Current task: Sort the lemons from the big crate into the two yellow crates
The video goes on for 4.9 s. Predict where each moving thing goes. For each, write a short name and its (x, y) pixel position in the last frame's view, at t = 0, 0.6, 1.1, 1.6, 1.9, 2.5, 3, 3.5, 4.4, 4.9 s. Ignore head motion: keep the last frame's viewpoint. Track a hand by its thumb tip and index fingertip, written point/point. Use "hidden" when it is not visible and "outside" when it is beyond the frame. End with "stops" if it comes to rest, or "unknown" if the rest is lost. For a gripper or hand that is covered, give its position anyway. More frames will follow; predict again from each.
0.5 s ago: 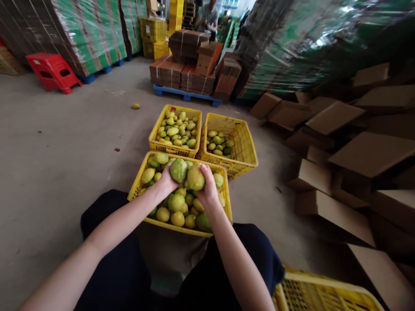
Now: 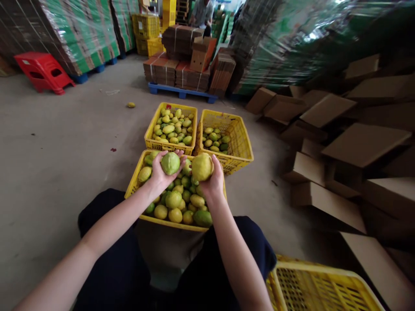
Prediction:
round green lemon: (171, 163) (175, 175) (201, 166) (191, 169) (188, 174) (200, 169) (202, 170) (201, 170) hidden hidden
large yellow lemon: (202, 167) (185, 163) (167, 159) (170, 166) (170, 163) (166, 157) (173, 171) (171, 164) (147, 159) (162, 172)
left hand: (169, 152)/(175, 148) (177, 160)/(183, 162) (164, 141)/(174, 150) (170, 151)/(180, 158) (168, 153)/(178, 151) (166, 150)/(173, 143) (170, 154)/(180, 149) (167, 155)/(173, 148) (144, 150)/(148, 146) (161, 165)/(165, 164)
right hand: (210, 154)/(204, 157) (163, 180)/(172, 164) (193, 168)/(200, 159) (188, 174)/(188, 164) (188, 161)/(191, 164) (205, 158)/(196, 155) (212, 160)/(206, 156) (208, 159)/(202, 158) (182, 140)/(183, 143) (191, 163)/(196, 164)

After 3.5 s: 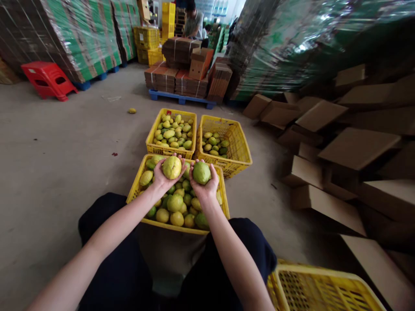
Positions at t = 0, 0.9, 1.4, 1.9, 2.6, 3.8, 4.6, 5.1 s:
large yellow lemon: (172, 168) (149, 162) (164, 175) (203, 168) hidden hidden hidden hidden
large green-yellow lemon: hidden hidden hidden hidden hidden (203, 155) (217, 163) (211, 163)
left hand: (168, 159)/(174, 152) (146, 154)/(150, 150) (162, 168)/(166, 167) (202, 155)/(204, 158) (157, 169)/(158, 153) (211, 158)/(200, 154) (161, 194)/(165, 187) (185, 169)/(178, 155)
right hand: (208, 162)/(202, 161) (182, 144)/(184, 148) (192, 166)/(196, 167) (245, 161)/(252, 162) (245, 166)/(251, 164) (215, 157)/(210, 157) (219, 155)/(216, 155) (203, 170)/(209, 155)

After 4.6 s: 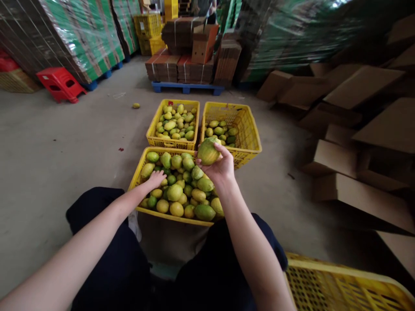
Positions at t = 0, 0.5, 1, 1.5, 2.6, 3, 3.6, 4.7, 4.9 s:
large green-yellow lemon: (209, 150) (199, 151) (185, 154) (187, 160) (189, 157) (183, 151) (181, 151) stops
small yellow lemon: hidden (176, 151) (167, 151) (170, 157) (172, 156) (168, 152) (167, 148) (164, 149) (163, 146)
left hand: (162, 186)/(166, 180) (177, 159)/(172, 146) (171, 158)/(169, 144) (169, 143)/(178, 160) (172, 154)/(176, 150) (170, 163)/(169, 145) (165, 154)/(163, 145) (169, 157)/(164, 141) (162, 150)/(159, 142)
right hand: (211, 142)/(209, 143) (191, 158)/(199, 143) (175, 162)/(184, 144) (188, 148)/(177, 156) (193, 148)/(181, 155) (172, 161)/(187, 143) (172, 155)/(184, 147) (169, 158)/(180, 145) (171, 156)/(185, 145)

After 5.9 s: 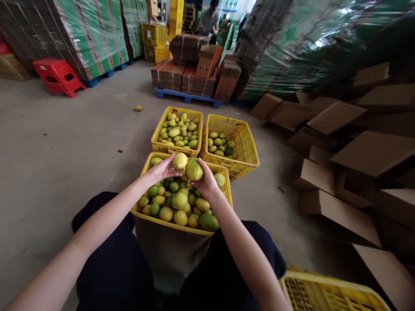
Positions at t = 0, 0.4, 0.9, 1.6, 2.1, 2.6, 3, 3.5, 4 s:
large green-yellow lemon: (194, 169) (201, 159) (201, 159) (194, 169) (202, 168) (204, 166) (203, 166) (205, 166) (217, 171)
small yellow lemon: (180, 161) (181, 158) (182, 157) (175, 163) (175, 158) (177, 160) (179, 160) (181, 159) (193, 167)
left hand: (177, 154)/(182, 160) (182, 168)/(176, 152) (181, 165)/(177, 149) (176, 151)/(180, 155) (175, 147)/(177, 148) (176, 154)/(184, 150) (175, 154)/(186, 154) (176, 154)/(188, 159) (198, 182)/(193, 156)
right hand: (196, 157)/(191, 163) (192, 164)/(212, 150) (192, 166)/(207, 154) (196, 157)/(191, 160) (205, 155)/(201, 159) (207, 159)/(199, 157) (210, 160)/(199, 159) (213, 158)/(203, 160) (203, 179)/(224, 164)

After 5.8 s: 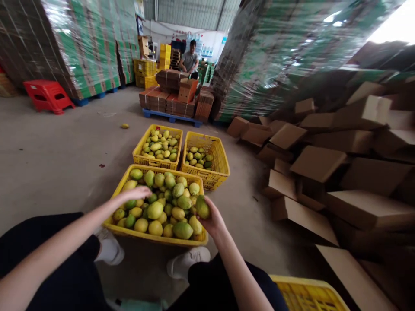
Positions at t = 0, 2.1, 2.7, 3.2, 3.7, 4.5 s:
oval yellow-green lemon: hidden (162, 180) (162, 180) (162, 180) (161, 180) (114, 142)

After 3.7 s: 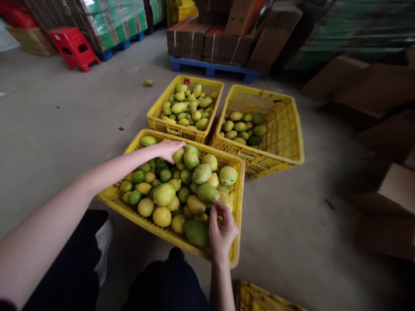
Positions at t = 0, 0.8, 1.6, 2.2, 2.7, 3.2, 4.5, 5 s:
oval yellow-green lemon: (179, 155) (100, 87) (174, 144) (168, 146) (168, 144) (169, 149) (174, 150) (167, 148)
elongated light green lemon: (166, 149) (165, 149) (200, 161) (191, 164) (191, 163) (197, 169) (195, 162) (198, 168)
left hand: (174, 166)/(185, 152) (80, 63)/(109, 68) (169, 137)/(179, 141) (172, 154)/(170, 140) (171, 154)/(167, 136) (167, 151)/(175, 147) (172, 164)/(173, 143) (164, 135)/(177, 140)
right hand: (214, 207)/(212, 203) (163, 146)/(162, 140) (186, 156)/(196, 153) (176, 164)/(189, 154) (175, 163)/(190, 155) (200, 153)/(194, 159) (178, 166)/(193, 155) (200, 155)/(189, 156)

